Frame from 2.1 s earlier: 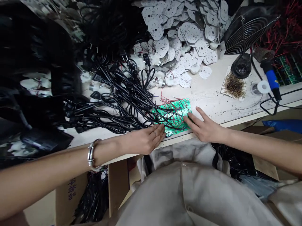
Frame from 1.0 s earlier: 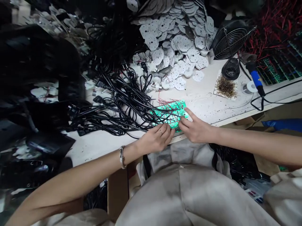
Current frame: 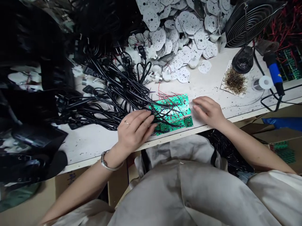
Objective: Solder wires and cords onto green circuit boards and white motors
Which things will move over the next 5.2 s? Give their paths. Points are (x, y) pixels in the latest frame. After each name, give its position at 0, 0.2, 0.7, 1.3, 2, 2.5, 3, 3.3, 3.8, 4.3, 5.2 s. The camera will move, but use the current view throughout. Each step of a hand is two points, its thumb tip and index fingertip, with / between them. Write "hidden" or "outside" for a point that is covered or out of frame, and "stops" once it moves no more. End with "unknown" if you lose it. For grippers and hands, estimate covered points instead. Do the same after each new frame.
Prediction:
green circuit board panel with red wires: (172, 113) (173, 114) (172, 114) (173, 115) (173, 116) (174, 116) (172, 117) (171, 118) (171, 119) (170, 119) (172, 117)
bundle of black power cords: (113, 97) (113, 97) (113, 97) (114, 91) (117, 88) (115, 87) (115, 87) (114, 87) (113, 84) (112, 82) (117, 88)
left hand: (155, 126)/(157, 118) (155, 126)/(156, 117) (155, 127)/(156, 118) (162, 108)/(153, 103) (162, 108)/(156, 104) (162, 107)/(156, 104) (162, 105)/(158, 102) (161, 105)/(157, 102) (156, 106)/(149, 104) (158, 106)/(151, 104) (149, 122)/(159, 123)
right hand: (195, 108)/(191, 102) (190, 111)/(188, 102) (189, 111)/(186, 103) (181, 99)/(180, 96) (181, 100)/(181, 99) (172, 97)/(176, 100) (162, 99)/(167, 100) (161, 98)/(163, 100) (157, 101)/(161, 101) (157, 100)/(160, 100) (186, 115)/(180, 111)

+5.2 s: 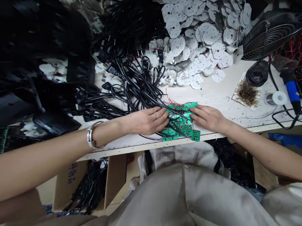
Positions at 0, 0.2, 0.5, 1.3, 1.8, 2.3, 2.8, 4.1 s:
green circuit board panel with red wires: (180, 122) (185, 120) (189, 118) (183, 120) (182, 119) (181, 120) (180, 117) (172, 118)
bundle of black power cords: (134, 89) (134, 89) (134, 89) (134, 89) (134, 89) (134, 89) (134, 89) (134, 108)
left hand: (158, 124)/(167, 126) (162, 131)/(172, 136) (163, 131)/(174, 131) (158, 131)/(174, 129) (163, 127)/(173, 124) (165, 125)/(174, 121) (163, 124)/(172, 123) (124, 132)/(111, 117)
right hand: (194, 121)/(188, 117) (199, 124)/(190, 118) (201, 124)/(192, 117) (196, 125)/(190, 119) (189, 122)/(185, 117) (186, 123)/(188, 122) (181, 126)/(175, 122) (168, 132)/(166, 109)

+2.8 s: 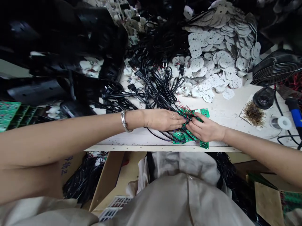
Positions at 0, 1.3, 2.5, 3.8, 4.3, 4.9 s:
green circuit board panel with red wires: (189, 126) (184, 125) (208, 110) stops
bundle of black power cords: (151, 91) (152, 109) (158, 100) stops
left hand: (175, 128)/(182, 129) (138, 130)/(134, 114) (120, 6)/(115, 10) (125, 41)/(117, 41) unknown
right hand: (192, 133)/(186, 128) (180, 136)/(183, 115) (178, 119)/(178, 111) (182, 121)/(181, 113) (182, 119)/(181, 113) (181, 118)/(181, 112)

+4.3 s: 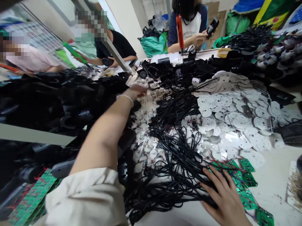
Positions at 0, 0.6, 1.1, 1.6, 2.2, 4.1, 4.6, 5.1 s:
beige tie strip: hidden (159, 68) (178, 71) (194, 74) (194, 74) (194, 74) hidden hidden

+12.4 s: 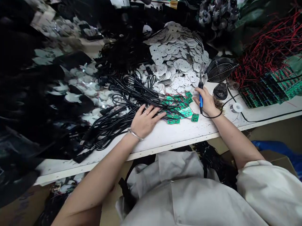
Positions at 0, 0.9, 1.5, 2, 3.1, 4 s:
blue soldering iron: (201, 97) (214, 104) (204, 139) (197, 139) (229, 126) (192, 145)
small green circuit board with cord: (171, 121) (176, 120) (172, 136) hidden (159, 141) (165, 141)
white motor: hidden (204, 102) (198, 138) (187, 129) (187, 129) (180, 131)
left hand: (157, 119)/(166, 114) (174, 124)/(168, 124) (178, 136)/(170, 130) (170, 141)/(172, 138) (170, 139)/(170, 138) (175, 137)/(175, 138)
right hand: (195, 98)/(194, 89) (205, 106)/(206, 97) (197, 141)/(196, 133) (192, 137)/(189, 132) (224, 116)/(223, 116) (183, 141)/(184, 136)

